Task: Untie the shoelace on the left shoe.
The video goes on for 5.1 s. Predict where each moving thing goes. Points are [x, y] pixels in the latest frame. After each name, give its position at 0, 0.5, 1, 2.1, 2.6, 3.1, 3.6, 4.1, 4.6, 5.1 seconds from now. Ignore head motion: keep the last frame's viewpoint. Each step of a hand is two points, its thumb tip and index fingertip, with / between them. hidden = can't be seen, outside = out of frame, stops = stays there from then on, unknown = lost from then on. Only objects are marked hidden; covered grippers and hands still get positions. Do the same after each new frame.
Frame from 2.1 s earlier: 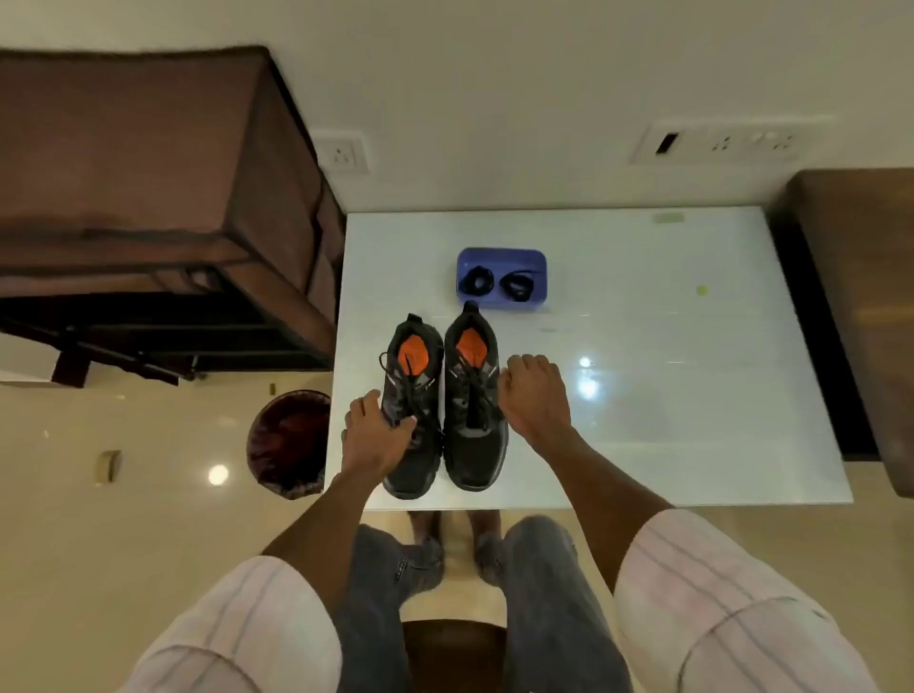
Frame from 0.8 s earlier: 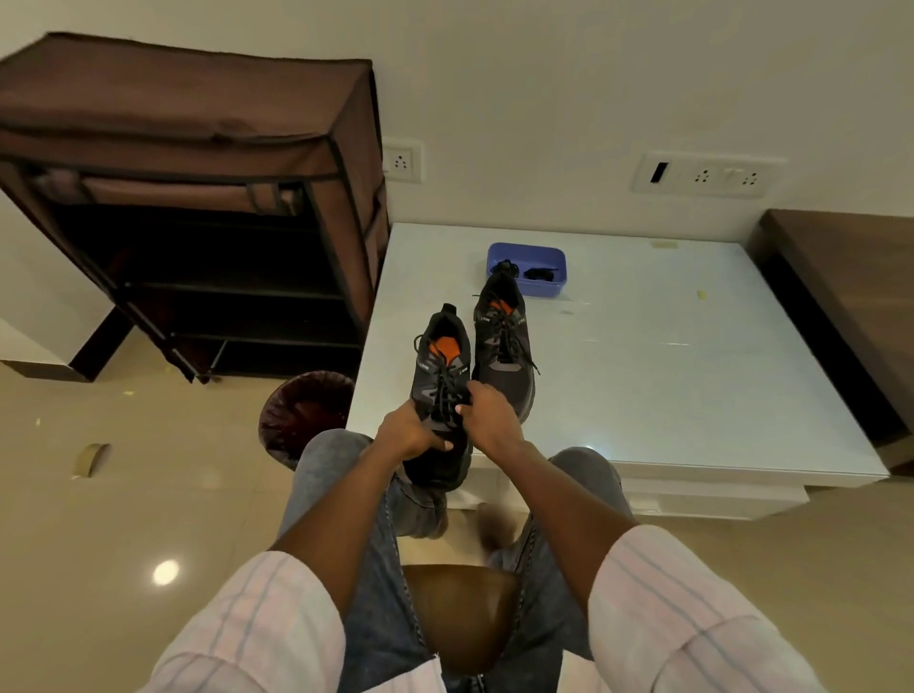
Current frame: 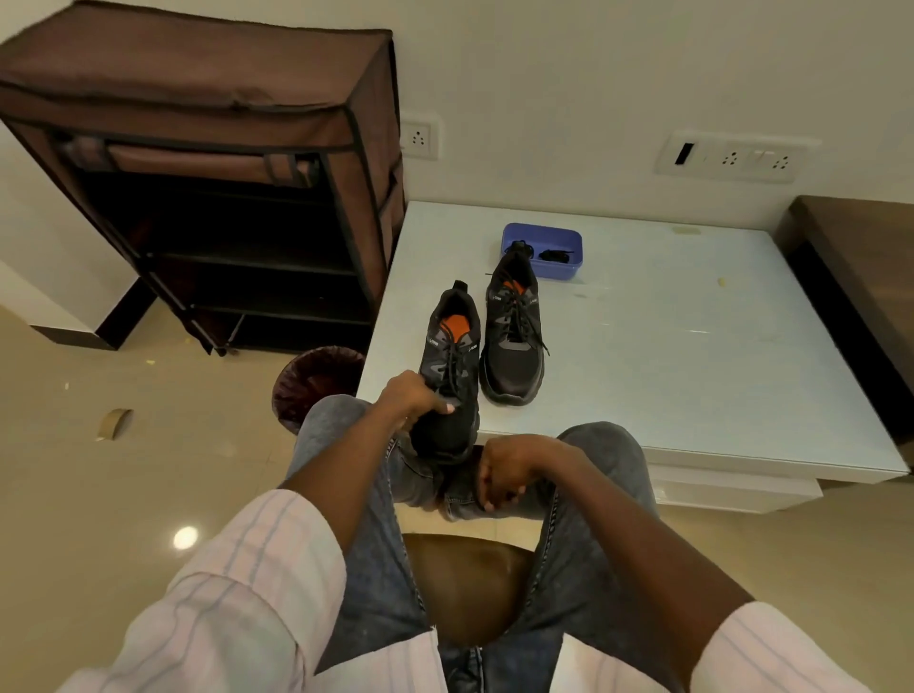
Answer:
black shoelace: [451, 363] [453, 361] [424, 356] [451, 350] [452, 345] [449, 343] [452, 348] [450, 348] [451, 355] [448, 348]
left hand: [448, 408]/[431, 398] [443, 368]/[437, 371] [403, 341]/[405, 336] [453, 341]/[454, 334] [437, 328]/[433, 320] [379, 313]/[369, 308] [375, 346]/[374, 346] [448, 325]/[425, 343] [446, 331]/[447, 327] [421, 328]/[418, 330]
right hand: [492, 497]/[486, 495] [464, 356]/[473, 362] [445, 370]/[466, 354] [475, 341]/[464, 344] [474, 340]/[470, 339] [520, 344]/[519, 333] [563, 360]/[587, 353] [455, 326]/[478, 338] [472, 335]/[482, 345] [475, 338]/[485, 353]

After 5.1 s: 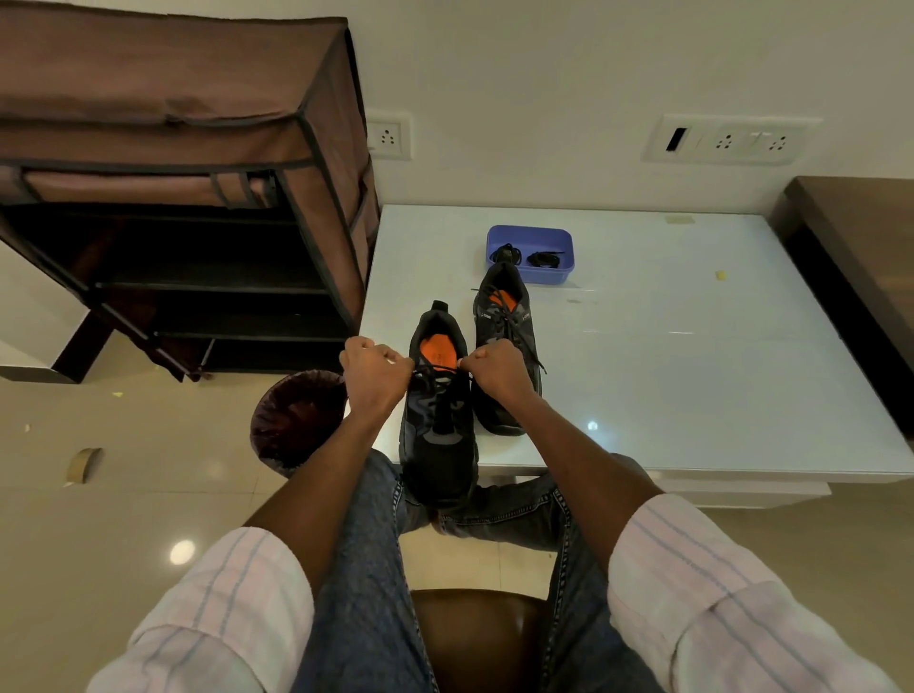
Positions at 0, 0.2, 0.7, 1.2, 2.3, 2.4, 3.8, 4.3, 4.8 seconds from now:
black shoelace: [437, 379] [441, 381] [438, 370] [408, 378] [441, 381] [449, 382] [463, 367] [445, 386] [442, 388]
left hand: [406, 360]/[402, 362] [437, 368]/[438, 357] [419, 369]/[424, 347] [355, 363]/[329, 341] [422, 356]/[413, 347] [420, 358]/[412, 346] [417, 357]/[410, 343] [398, 375]/[404, 357] [408, 353]/[404, 336]
right hand: [466, 365]/[478, 382] [463, 364]/[475, 379] [462, 363]/[476, 382] [461, 364]/[472, 381] [477, 364]/[467, 369] [484, 374]/[476, 373] [508, 368]/[522, 340] [456, 370]/[465, 356] [456, 369]/[443, 366]

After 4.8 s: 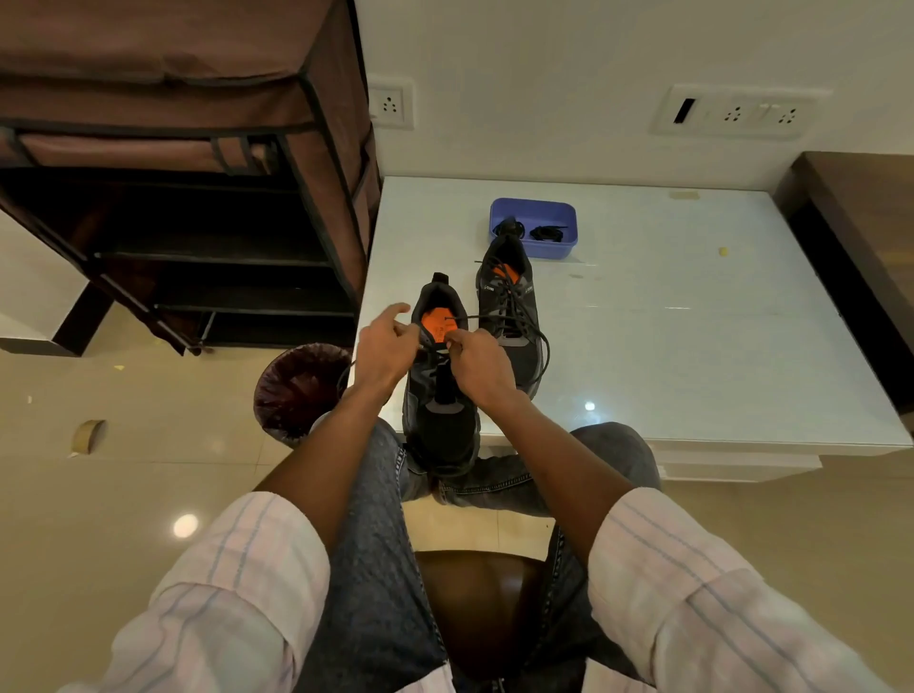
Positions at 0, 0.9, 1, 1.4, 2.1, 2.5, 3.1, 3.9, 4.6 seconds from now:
left hand: [412, 323]/[407, 306] [434, 333]/[430, 320] [433, 335]/[428, 320] [430, 337]/[419, 319] [437, 340]/[424, 325] [430, 339]/[422, 323] [435, 336]/[431, 326] [437, 351]/[430, 331] [455, 356]/[454, 355]
right hand: [459, 339]/[446, 337] [451, 357]/[440, 340] [454, 353]/[444, 343] [473, 350]/[472, 323] [473, 350]/[471, 328] [490, 347]/[486, 341] [455, 352]/[443, 347] [446, 335]/[467, 340] [466, 340]/[461, 341]

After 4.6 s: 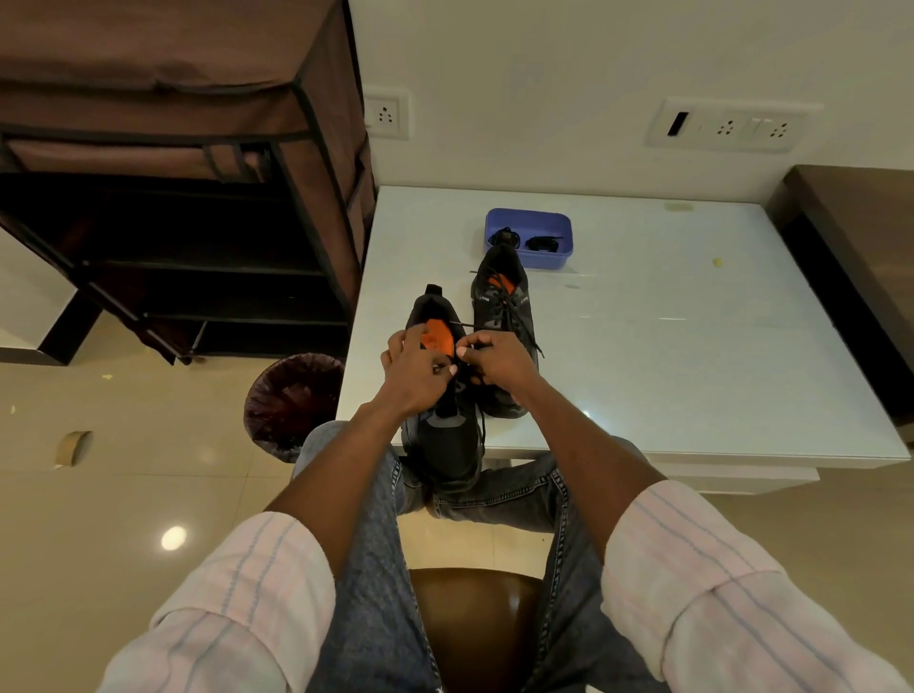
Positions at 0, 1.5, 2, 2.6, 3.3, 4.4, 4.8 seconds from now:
black shoelace: [451, 372] [427, 371] [439, 374] [438, 375] [431, 379] [433, 377] [439, 378]
left hand: [450, 367]/[449, 366] [361, 324]/[366, 322] [452, 366]/[424, 363] [426, 362]/[434, 351] [419, 358]/[409, 360] [408, 347]/[418, 352] [428, 367]/[436, 344]

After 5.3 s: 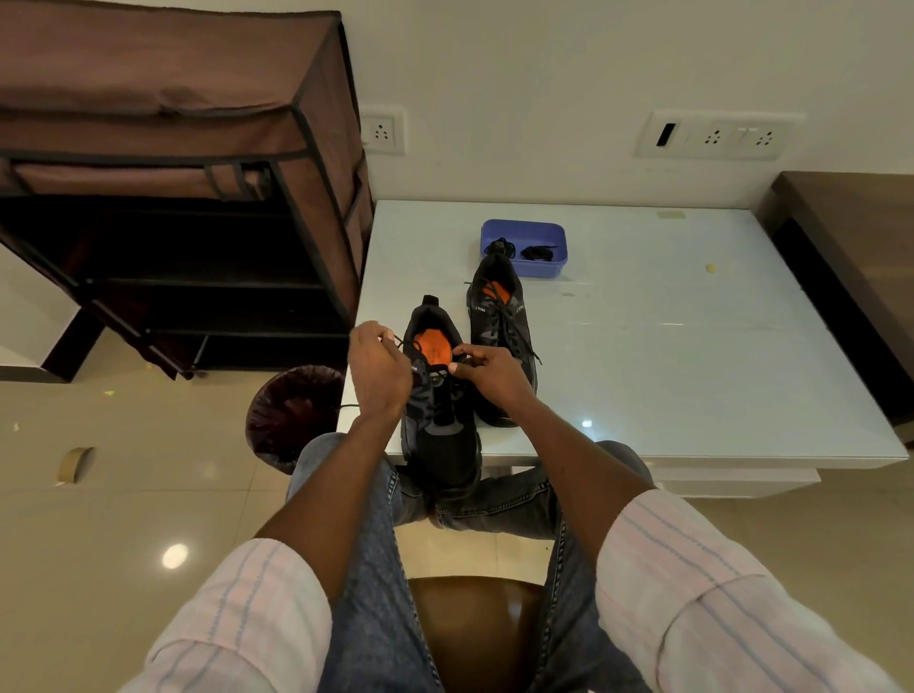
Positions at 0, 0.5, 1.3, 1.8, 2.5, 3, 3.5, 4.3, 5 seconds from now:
black shoelace: [418, 372] [388, 399] [431, 396] [416, 399] [444, 388] [448, 382] [431, 389] [437, 391] [445, 392]
left hand: [385, 338]/[392, 338] [296, 352]/[274, 344] [439, 362]/[418, 367] [423, 364]/[417, 372] [427, 362]/[419, 377] [421, 361]/[414, 379] [421, 359]/[416, 370] [421, 358]/[414, 360] [419, 369]/[417, 380]
right hand: [452, 368]/[453, 354] [454, 368]/[454, 356] [445, 378]/[447, 347] [436, 381]/[428, 370] [480, 381]/[487, 361] [495, 366]/[493, 351] [448, 380]/[437, 365] [466, 374]/[454, 371] [454, 374]/[464, 372]

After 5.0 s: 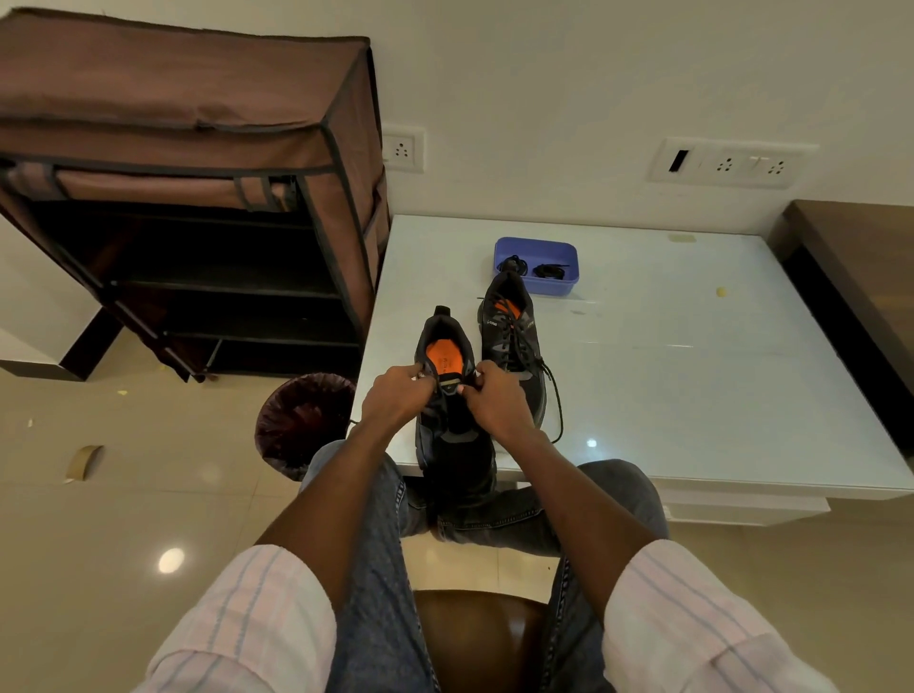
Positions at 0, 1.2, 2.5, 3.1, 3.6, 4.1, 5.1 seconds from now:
black shoelace: [456, 404] [449, 406] [452, 409] [479, 405] [482, 406] [454, 411] [467, 414]
left hand: [431, 381]/[429, 391] [451, 384]/[438, 388] [445, 386]/[436, 373] [441, 388]/[427, 366] [436, 386]/[429, 379] [437, 384]/[432, 381] [425, 384]/[426, 375]
right hand: [465, 386]/[475, 385] [453, 408]/[448, 407] [473, 400]/[468, 375] [529, 392]/[531, 375] [527, 391]/[517, 384] [468, 401]/[460, 407] [478, 383]/[493, 359]

